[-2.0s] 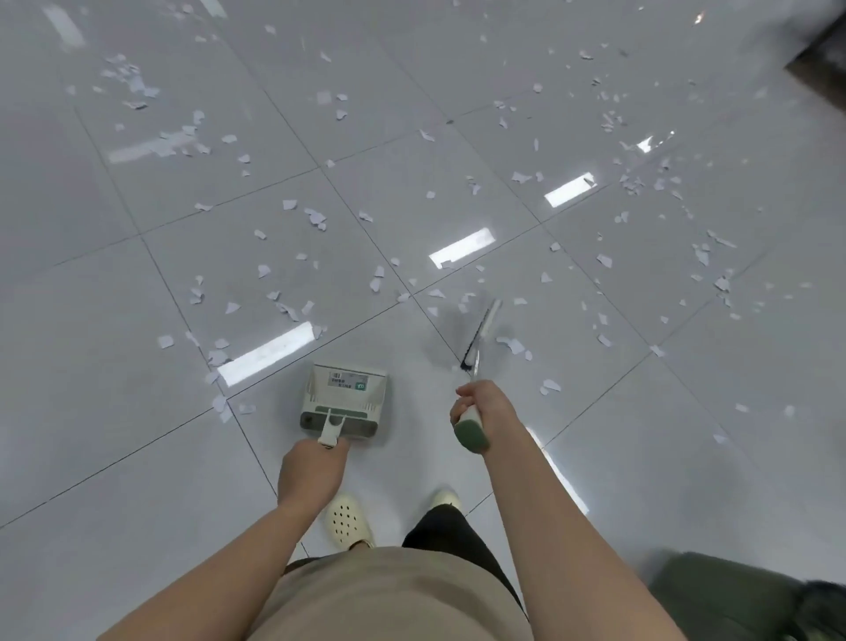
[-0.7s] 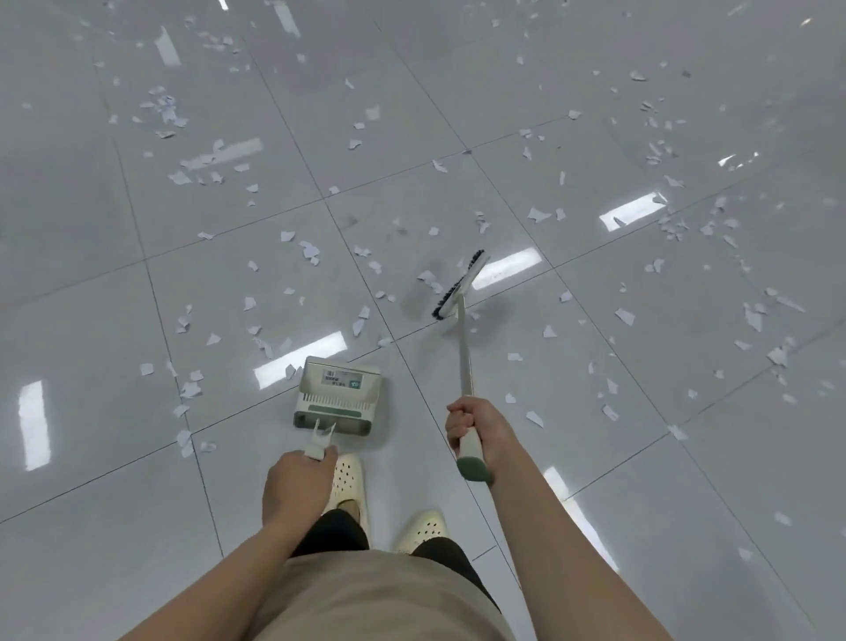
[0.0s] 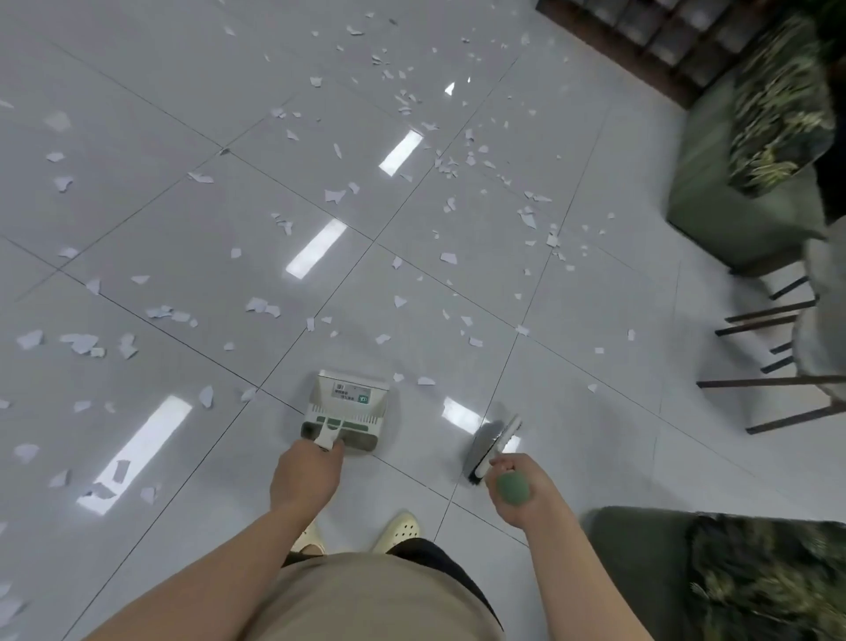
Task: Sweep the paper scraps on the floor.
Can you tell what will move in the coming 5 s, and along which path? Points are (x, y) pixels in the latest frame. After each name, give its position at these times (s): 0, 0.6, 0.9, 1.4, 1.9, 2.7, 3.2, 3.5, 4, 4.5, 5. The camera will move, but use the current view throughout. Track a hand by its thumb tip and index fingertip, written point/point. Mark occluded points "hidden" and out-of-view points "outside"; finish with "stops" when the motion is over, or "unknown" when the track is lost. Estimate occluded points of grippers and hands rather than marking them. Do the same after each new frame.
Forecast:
white and green long-handled dustpan: (346, 410) (319, 399) (344, 353) (471, 300) (517, 275) (420, 213) (570, 257) (634, 298) (611, 278) (581, 225) (605, 219)
broom with green-tipped handle: (497, 456) (382, 351) (402, 281) (606, 296) (615, 314) (464, 158) (698, 308) (738, 357) (664, 295) (651, 193) (733, 247)
white paper scraps: (330, 264) (330, 264) (358, 238) (494, 193) (494, 193) (455, 94) (447, 166) stops
left hand: (336, 440)/(327, 471) (310, 426)/(309, 454) (360, 400)/(363, 431) (463, 332)/(466, 355) (487, 297)/(476, 308) (426, 267)/(422, 278) (549, 282)/(541, 293) (601, 308)/(590, 311) (583, 290)/(585, 291) (566, 258)/(565, 267) (586, 229)/(581, 232)
right hand: (492, 468)/(504, 464) (375, 390)/(378, 380) (429, 325)/(443, 318) (594, 310)/(598, 310) (590, 337)/(593, 338) (477, 212)/(482, 205) (675, 345)/(684, 340) (720, 378)/(726, 375) (661, 328)/(654, 328) (678, 234)/(684, 235) (739, 264)/(744, 266)

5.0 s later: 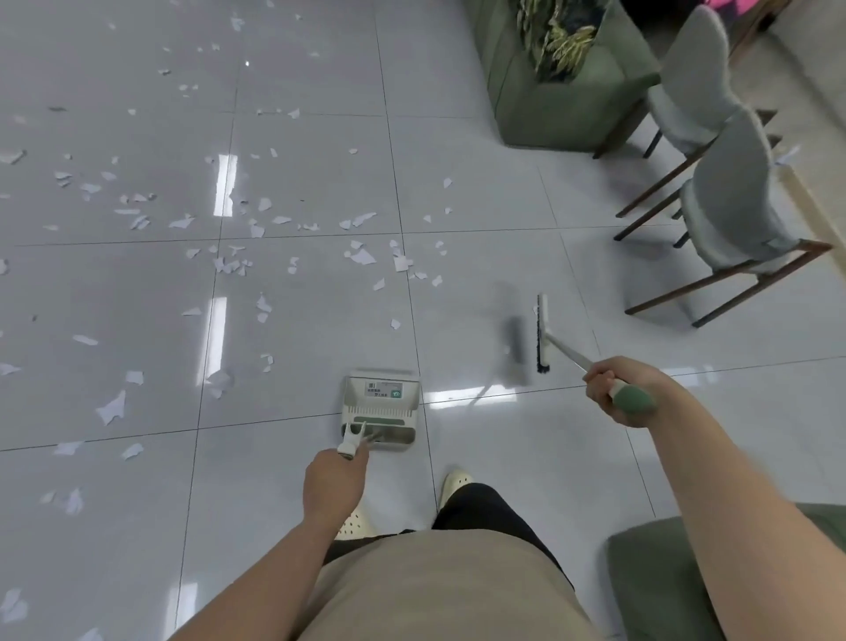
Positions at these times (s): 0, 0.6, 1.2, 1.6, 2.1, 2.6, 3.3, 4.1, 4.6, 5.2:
white and green long-handled dustpan: (381, 410) (478, 331) (490, 312) (444, 299) (367, 288) (299, 285) (229, 275) (222, 290) (281, 173) (330, 158)
broom with green-tipped handle: (566, 350) (612, 309) (508, 264) (508, 234) (487, 232) (313, 213) (276, 198) (183, 184) (330, 85) (403, 109)
white paper scraps: (231, 264) (231, 264) (231, 264) (231, 264) (231, 264) (230, 193) (181, 143) (139, 218) (226, 164) (226, 164)
left hand: (362, 447)/(351, 481) (461, 373)/(453, 395) (469, 339)/(467, 364) (429, 345)/(438, 369) (359, 326)/(365, 349) (282, 329)/(279, 355) (248, 313)/(267, 330) (269, 311)/(293, 313) (292, 209)/(300, 221) (300, 193)/(301, 203)
right hand: (587, 384)/(594, 378) (626, 354)/(623, 350) (546, 308)/(548, 301) (531, 278)/(540, 265) (502, 267)/(501, 260) (358, 243)/(366, 229) (281, 234)/(285, 220) (241, 194)/(246, 183) (352, 107)/(360, 103) (425, 144)/(425, 141)

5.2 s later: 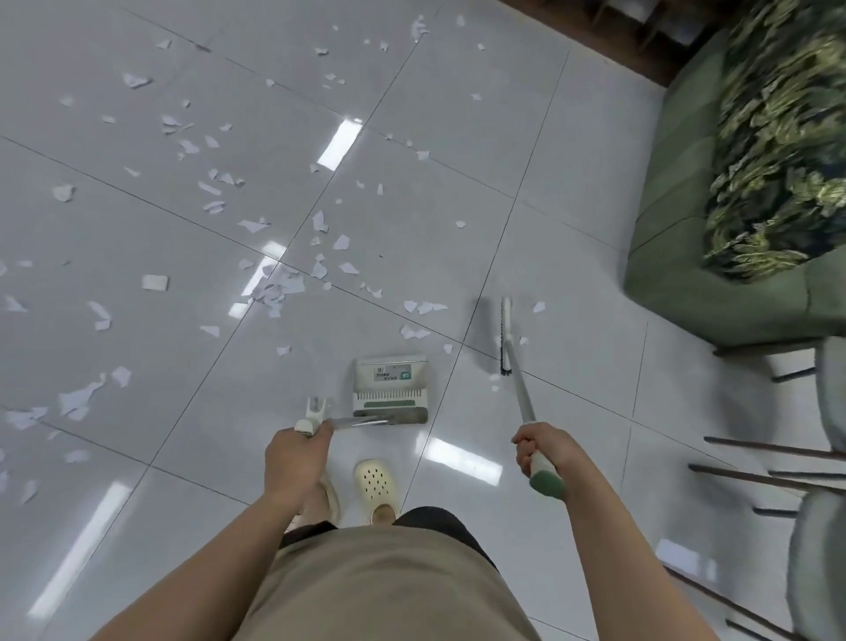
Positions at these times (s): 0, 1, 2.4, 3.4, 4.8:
white and green long-handled dustpan: (391, 390) (129, 376) (118, 360) (495, 294) (471, 213)
broom with green-tipped handle: (516, 375) (211, 299) (247, 284) (614, 321) (612, 246)
white paper scraps: (275, 284) (189, 282) (204, 244) (276, 261) (276, 261)
left hand: (329, 425)/(318, 455) (159, 432)/(146, 474) (172, 421)/(175, 458) (448, 324)/(435, 349) (441, 236)/(432, 256)
right hand: (517, 447)/(520, 442) (275, 350)/(285, 334) (305, 343)/(322, 328) (614, 364)/(611, 358) (602, 288)/(610, 281)

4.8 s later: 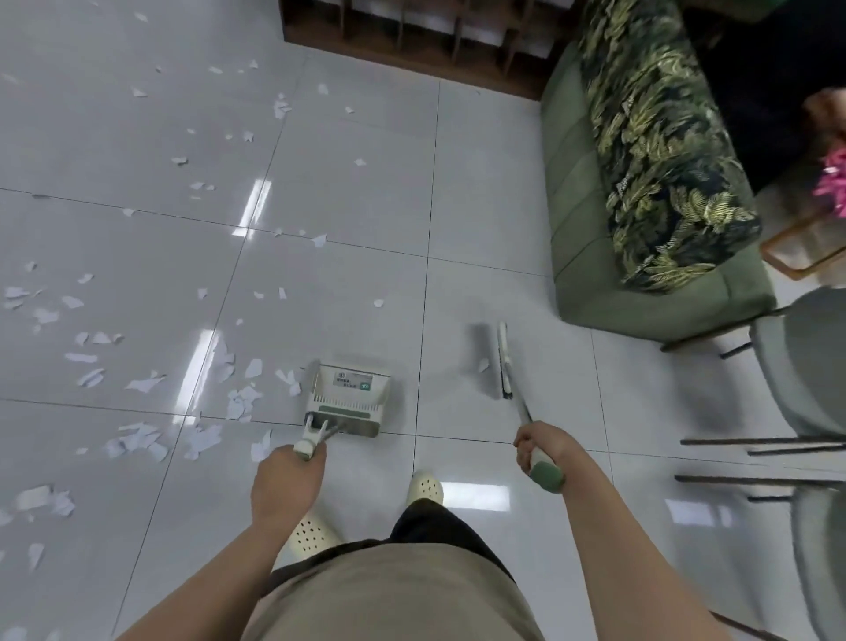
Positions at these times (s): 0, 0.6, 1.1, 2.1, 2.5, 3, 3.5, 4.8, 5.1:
white and green long-handled dustpan: (348, 399) (374, 371) (347, 347) (95, 537) outside (129, 428) (155, 369) (205, 221) (91, 269)
broom with green-tipped handle: (516, 391) (464, 345) (418, 277) (121, 438) (51, 412) (242, 297) (177, 279) (293, 229) (167, 230)
white paper scraps: (165, 430) (165, 430) (165, 430) (38, 453) outside (88, 437) stops
left hand: (318, 445)/(312, 476) (369, 425)/(371, 456) (351, 406)/(363, 435) (122, 613)/outside (64, 613)/(90, 640) (157, 483)/(174, 511) (175, 430)/(191, 455) (174, 268)/(165, 290) (92, 304)/(97, 328)
right hand: (519, 448)/(525, 439) (502, 406)/(497, 405) (456, 321)/(464, 307) (150, 459)/(160, 442) (120, 427)/(139, 408) (245, 348)/(252, 335) (204, 288)/(213, 273) (307, 269)/(308, 262) (227, 270)/(241, 255)

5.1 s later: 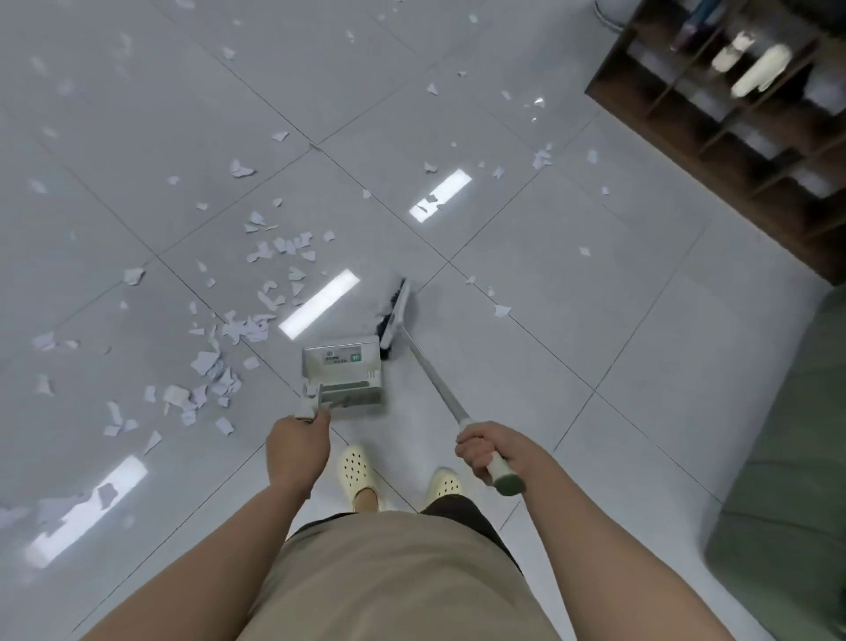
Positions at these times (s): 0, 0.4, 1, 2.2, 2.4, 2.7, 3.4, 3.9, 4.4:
white and green long-handled dustpan: (342, 371) (241, 355) (455, 303) (552, 178) (572, 161) (598, 144) (641, 101) (619, 65) (691, 13)
broom with green-tipped handle: (423, 363) (411, 322) (605, 311) (656, 188) (678, 189) (684, 179) (681, 104) (724, 40) (781, 32)
left hand: (324, 407)/(317, 447) (296, 402)/(298, 430) (432, 342)/(429, 370) (535, 199)/(527, 215) (559, 177)/(545, 192) (579, 150)/(562, 163) (622, 113)/(610, 133) (630, 82)/(627, 101) (670, 17)/(658, 30)
right hand: (454, 450)/(474, 437) (441, 404)/(452, 395) (594, 357)/(593, 351) (659, 238)/(677, 231) (678, 229)/(696, 225) (680, 223)/(685, 218) (683, 137)/(692, 128) (739, 86)/(750, 79) (785, 43)/(789, 45)

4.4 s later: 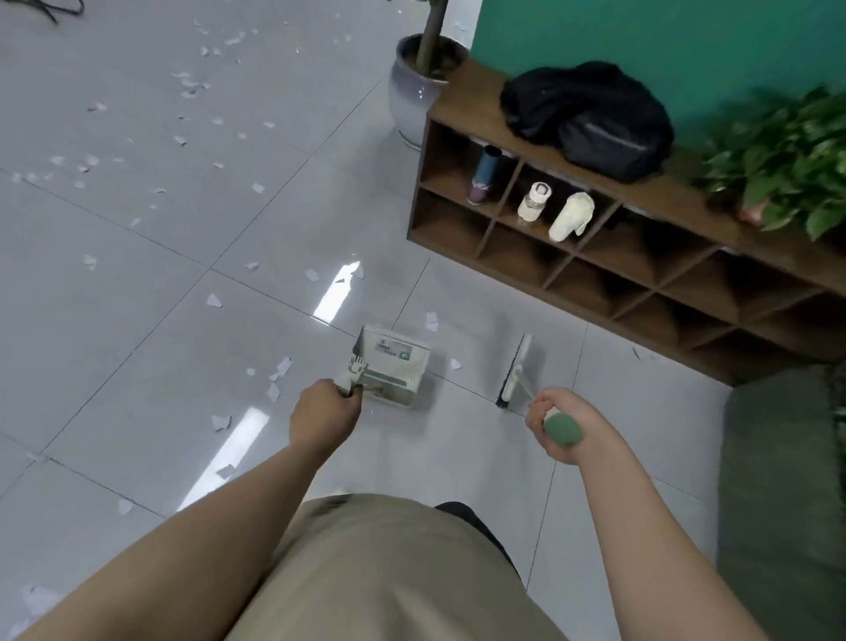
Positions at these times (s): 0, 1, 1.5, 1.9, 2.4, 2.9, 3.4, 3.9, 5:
white and green long-handled dustpan: (390, 365) (338, 320) (416, 250) (392, 229) (238, 213) (204, 217) (203, 244) (300, 341) (269, 372)
broom with green-tipped handle: (524, 383) (426, 238) (514, 228) (455, 202) (328, 164) (308, 174) (225, 161) (267, 266) (227, 309)
left hand: (358, 384)/(342, 415) (352, 347)/(363, 386) (399, 283)/(399, 311) (356, 248)/(350, 272) (261, 231)/(277, 259) (223, 240)/(249, 256) (242, 275)/(271, 280) (335, 328)/(360, 315) (312, 379)/(334, 369)
right hand: (532, 406)/(538, 406) (445, 277)/(457, 267) (519, 265)/(524, 255) (457, 230)/(458, 229) (373, 172)/(384, 163) (314, 179)/(315, 171) (303, 170)/(298, 167) (305, 234)/(294, 224) (280, 279)/(275, 282)

